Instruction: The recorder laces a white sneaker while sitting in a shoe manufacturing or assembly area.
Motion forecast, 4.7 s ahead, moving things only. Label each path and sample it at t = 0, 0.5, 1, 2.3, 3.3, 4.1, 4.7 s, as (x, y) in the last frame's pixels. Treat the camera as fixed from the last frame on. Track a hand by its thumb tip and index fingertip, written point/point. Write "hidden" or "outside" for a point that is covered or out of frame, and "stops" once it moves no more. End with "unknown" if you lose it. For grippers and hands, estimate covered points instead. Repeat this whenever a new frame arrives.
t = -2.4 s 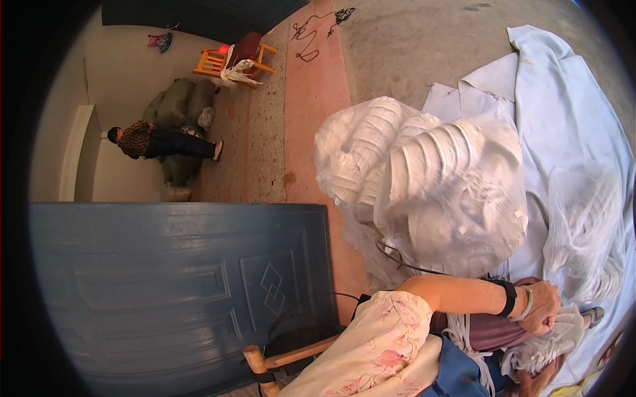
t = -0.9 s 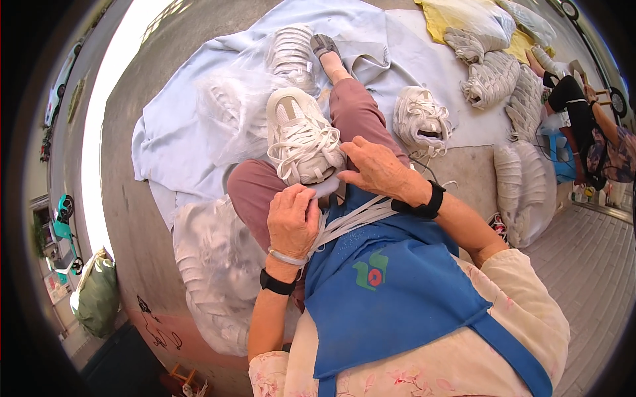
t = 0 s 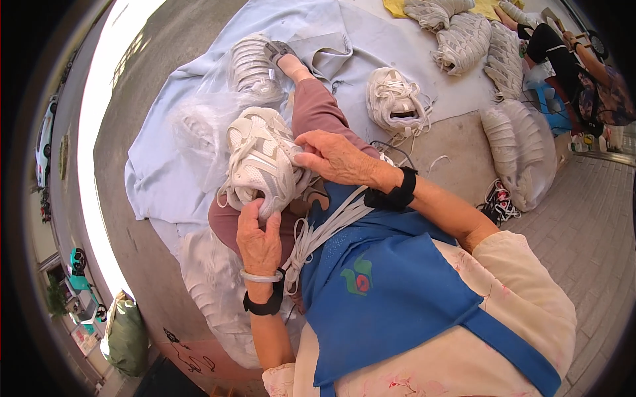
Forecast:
white laced sneaker upper: (260, 159) (219, 187) (204, 176) (196, 192) (268, 165) hidden hidden
white mesh sneaker upper: hidden (269, 158) (271, 159) (253, 166) (336, 109) (263, 163) (266, 164)
left hand: (276, 215)/(263, 202) (236, 232)/(224, 220) (214, 213)/(202, 199) (206, 215)/(195, 204) (306, 202)/(301, 189) (288, 195)/(262, 170) (291, 206)/(269, 181)
right hand: (299, 169)/(299, 146) (306, 174)/(300, 152) (305, 149)/(296, 139) (297, 143)/(288, 136) (370, 118)/(360, 101) (308, 169)/(295, 159) (312, 187)/(302, 173)

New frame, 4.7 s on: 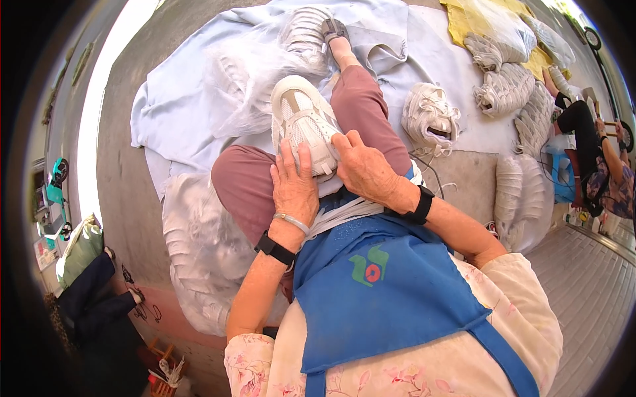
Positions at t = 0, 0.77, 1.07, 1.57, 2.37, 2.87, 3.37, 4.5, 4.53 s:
white flat shoelace: hidden hidden (336, 209) (369, 145) (228, 142) (303, 159) (292, 201) (253, 164) (252, 165)
left hand: (311, 175)/(303, 142) (261, 222)/(261, 213) (270, 237)/(269, 229) (337, 200)/(342, 206) (125, 221)/(136, 215) (124, 287)/(125, 282) (224, 175)/(229, 163) (316, 184)/(304, 142) (312, 183)/(302, 144)
right hand: (342, 164)/(338, 147) (380, 197)/(380, 195) (381, 191)/(380, 188) (428, 83)/(422, 76) (388, 43)/(387, 27) (508, 32)/(489, 29) (348, 166)/(350, 167) (350, 157)/(352, 150) (353, 157)/(356, 150)

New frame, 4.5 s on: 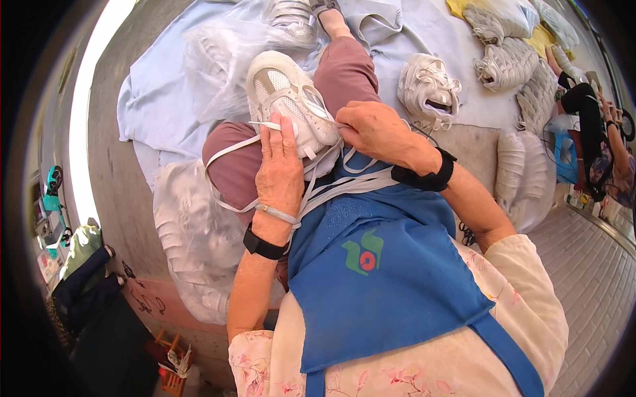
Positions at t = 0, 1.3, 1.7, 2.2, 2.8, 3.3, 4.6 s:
white flat shoelace: (234, 147) (299, 178) (314, 174) (305, 167) (312, 170) stops
left hand: (300, 161)/(286, 119) (157, 222)/(157, 207) (289, 120)/(280, 122) (276, 120)/(272, 127) (271, 110)/(271, 115) (275, 104)/(273, 114) (277, 107)/(275, 116)
right hand: (343, 130)/(346, 123) (390, 110)/(393, 107) (359, 122)/(357, 121) (319, 89)/(315, 88) (327, 114)/(324, 103) (310, 95)/(311, 92) (296, 96)/(296, 95)

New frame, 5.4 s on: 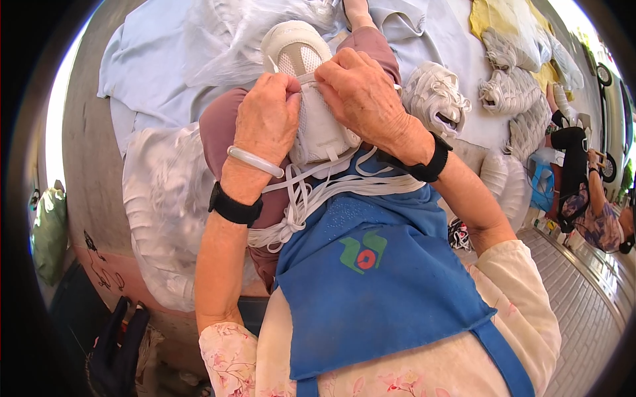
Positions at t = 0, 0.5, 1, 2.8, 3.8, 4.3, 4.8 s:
white flat shoelace: (318, 171) (310, 173) (320, 80) (206, 132) (295, 143) (311, 94) (308, 84)
left hand: (297, 94)/(293, 88) (268, 108)/(264, 107) (233, 114)/(242, 103) unknown
right hand: (326, 86)/(326, 79) (303, 92)/(298, 85) (281, 147)/(279, 144) (368, 79)/(361, 80) (514, 63)/(478, 45) (483, 73)/(476, 56) (339, 74)/(342, 72)

